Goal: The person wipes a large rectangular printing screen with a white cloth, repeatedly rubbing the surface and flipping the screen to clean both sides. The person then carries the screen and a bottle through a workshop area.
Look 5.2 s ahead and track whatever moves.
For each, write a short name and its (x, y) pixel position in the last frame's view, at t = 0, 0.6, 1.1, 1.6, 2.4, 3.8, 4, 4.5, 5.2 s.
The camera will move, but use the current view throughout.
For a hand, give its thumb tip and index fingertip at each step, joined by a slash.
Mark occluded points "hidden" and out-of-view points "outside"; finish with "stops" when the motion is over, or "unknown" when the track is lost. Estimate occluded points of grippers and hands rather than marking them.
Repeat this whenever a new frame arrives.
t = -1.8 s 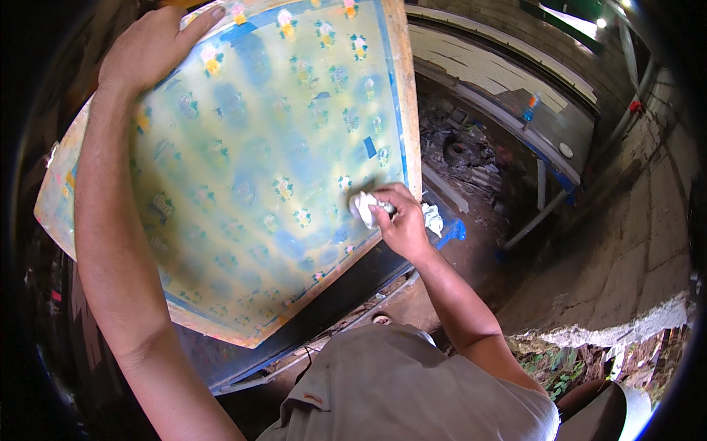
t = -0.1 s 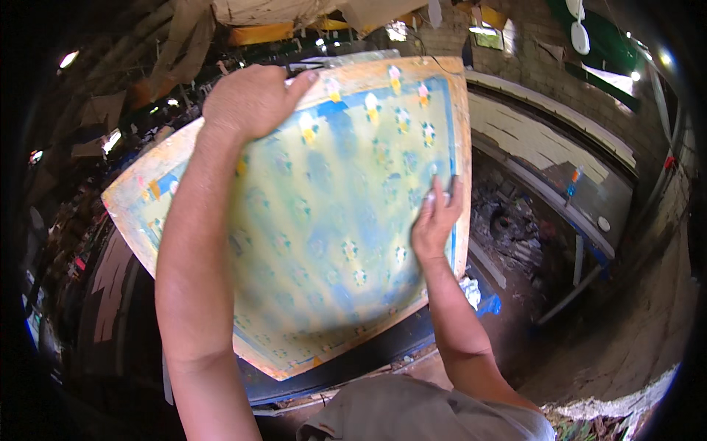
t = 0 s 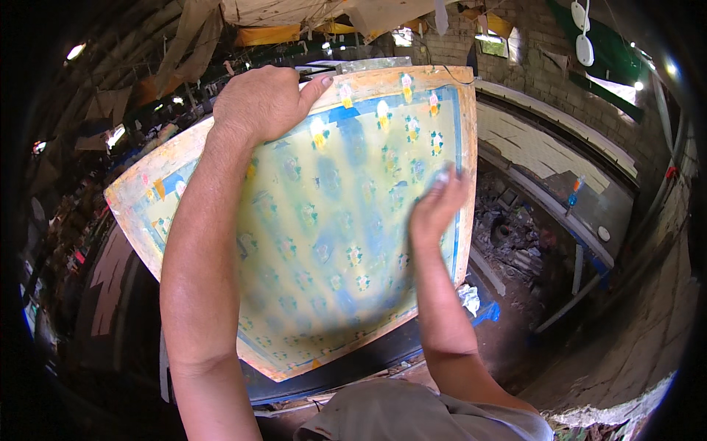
wood-framed printing screen: (323, 220) (326, 218) (327, 212) (303, 225) (276, 245) (301, 219) (307, 214) (314, 217) (314, 215)
crumpled white wiping cloth: (440, 180) (450, 121) (309, 133) (458, 111) (315, 172) (355, 233) (385, 229) (340, 244) (305, 279)
left hand: (324, 82)/(284, 103) (323, 82)/(282, 100) (318, 84)/(277, 101) (222, 103)/(203, 133) (191, 103)/(192, 112) (200, 103)/(193, 113) (198, 106)/(189, 113) (198, 107)/(189, 116) (193, 108)/(184, 116)
right hand: (432, 189)/(442, 170) (446, 131)/(450, 106) (342, 167)/(319, 145) (457, 116)/(465, 96) (306, 191)/(300, 156) (337, 247)/(354, 215) (381, 240)/(397, 214) (340, 260)/(335, 234) (319, 292)/(306, 281)

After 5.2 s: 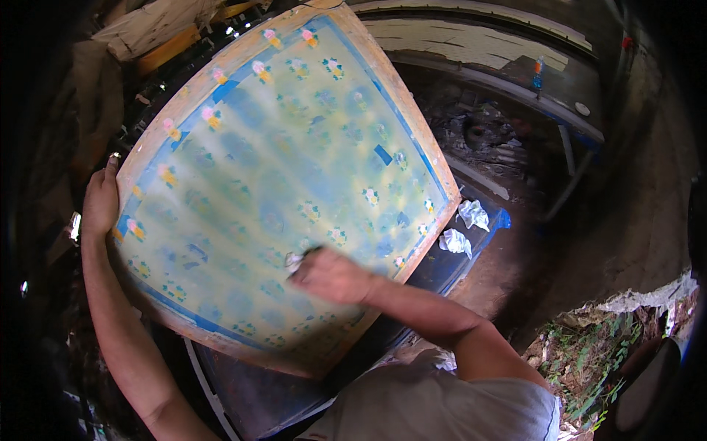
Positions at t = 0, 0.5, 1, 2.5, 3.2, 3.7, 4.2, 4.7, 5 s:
wood-framed printing screen: (278, 193) (275, 197) (275, 194) (273, 206) (276, 198) (275, 198) (280, 189) (290, 185) (290, 188)
crumpled white wiping cloth: (296, 263) (417, 164) (269, 334) (424, 209) (403, 236) (392, 244) (434, 236) (456, 209) (456, 215)
left hand: (111, 158)/(109, 170) (106, 162)/(104, 173) (105, 160)/(102, 171) (110, 148)/(109, 160) (110, 149)/(109, 152) (109, 152)/(108, 157) (108, 158)/(104, 163) (134, 134)/(135, 136) (183, 91)/(163, 118)
right hand: (316, 270)/(298, 265) (414, 180)/(423, 157) (297, 331)/(280, 328) (428, 217)/(432, 214) (406, 239)/(408, 235) (399, 245)/(401, 243) (448, 241)/(445, 230) (456, 214)/(473, 194) (477, 209)/(483, 195)

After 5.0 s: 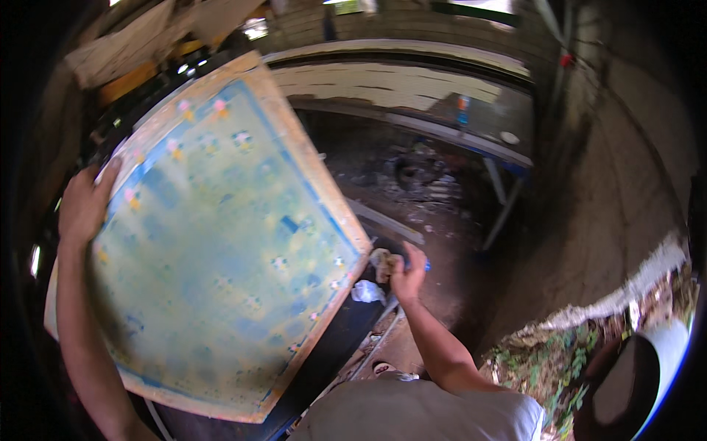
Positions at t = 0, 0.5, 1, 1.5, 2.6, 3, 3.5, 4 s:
wood-framed printing screen: (210, 254) (189, 268) (165, 318) (173, 342) (203, 389) (230, 383) (239, 356) (219, 346)
crumpled white wiping cloth: (381, 262) (409, 267) stops
left hand: (116, 160)/(102, 180) (44, 284)/(48, 282) unknown
right hand: (397, 258)/(403, 245) (350, 301)/(341, 295) (312, 288)/(309, 267) (225, 342)/(216, 307) (170, 293)/(144, 251) (240, 415)/(209, 419) (356, 347)/(343, 343) (339, 336)/(333, 318)

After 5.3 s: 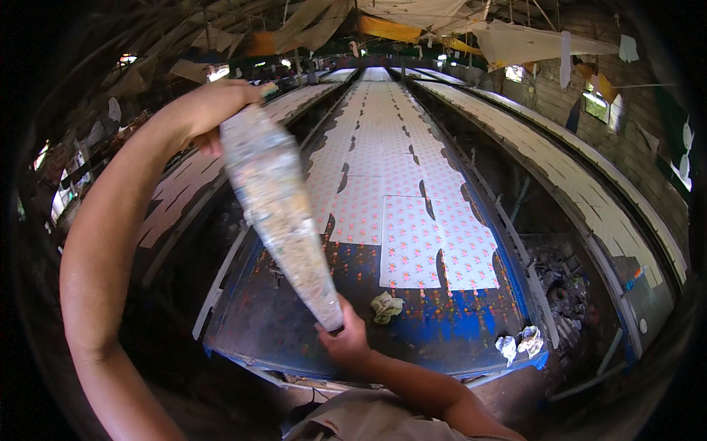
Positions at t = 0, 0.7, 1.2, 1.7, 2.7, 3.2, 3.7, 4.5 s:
wood-framed printing screen: (278, 209) (300, 207) (346, 227) (369, 234) (373, 224) (401, 218) (466, 215) (429, 313)
left hand: (257, 96)/(256, 106) (264, 131)/(262, 90) (321, 116)/(317, 64) (371, 144)/(381, 87) (235, 130)/(216, 85) unknown
right hand: (319, 325)/(333, 289) (342, 330)/(354, 300) (447, 340)/(466, 298) (466, 327)/(479, 308) (463, 341)/(458, 333) (492, 365)/(478, 364) (495, 377)/(479, 372) (463, 381)/(464, 380)

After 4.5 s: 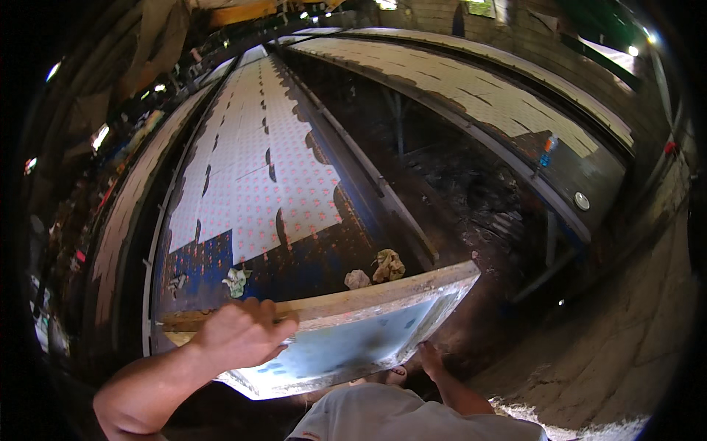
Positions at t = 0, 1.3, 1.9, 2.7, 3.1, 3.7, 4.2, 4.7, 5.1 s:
wood-framed printing screen: (342, 340) (362, 363) (404, 328) (440, 298) (459, 278) (460, 262) (454, 241) (441, 200) (427, 180)
plastic bottle with orange label: (547, 152) (547, 152) (547, 152) (547, 152) (547, 152) (547, 152) (547, 152) (550, 157) (512, 117)
left hand: (277, 338)/(282, 320) (339, 373)/(344, 363) (377, 341)/(382, 322) (424, 329)/(426, 294) (450, 302)/(447, 276) (450, 292)/(442, 270) (450, 261)/(446, 241) (439, 215)/(432, 209) (419, 193)/(416, 188)
right hand: (417, 346)/(420, 342) (417, 354)/(400, 360) (440, 307)/(427, 316) (459, 277)/(450, 291) (464, 258)/(457, 270) (521, 169)/(520, 158) (547, 167)/(564, 157) (543, 162)/(555, 155) (506, 126)/(508, 120)

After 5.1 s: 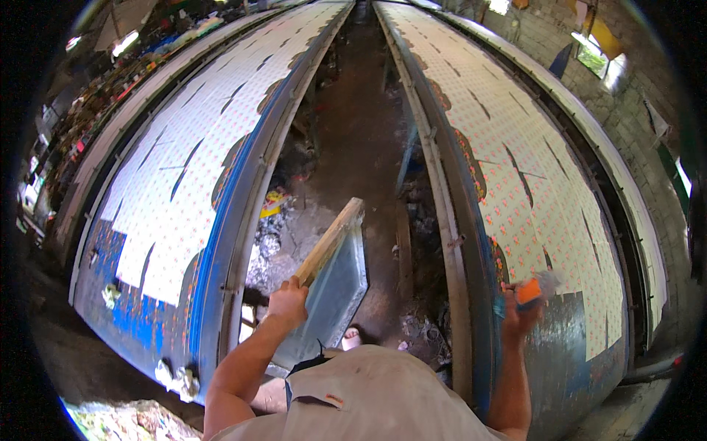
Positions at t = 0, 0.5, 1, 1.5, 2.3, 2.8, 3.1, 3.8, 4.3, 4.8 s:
wood-framed printing screen: (328, 292) (320, 243) (325, 195) (331, 157) (338, 99) (342, 77) (343, 71) (348, 53) (352, 44) (356, 35)
plastic bottle with orange label: (527, 293) (443, 189) (432, 128) (409, 86) (407, 55) (393, 37) (386, 30) (385, 26) (374, 20) (377, 17)
left hand: (300, 309)/(301, 299) (302, 267)/(302, 256) (305, 219)/(305, 214) (316, 178)/(313, 171) (324, 107)/(324, 103) (335, 84)/(335, 83) (336, 77)/(335, 75) (341, 57)/(340, 55) (348, 44)/(348, 44) (353, 35)/(354, 35)
right hand: (507, 293)/(520, 284) (428, 209)/(442, 185) (419, 146)/(431, 132) (400, 102)/(409, 92) (400, 67)/(407, 60) (389, 47)/(395, 43) (382, 39)/(388, 36) (380, 33)/(385, 31) (371, 25)/(374, 23) (374, 22)/(378, 20)

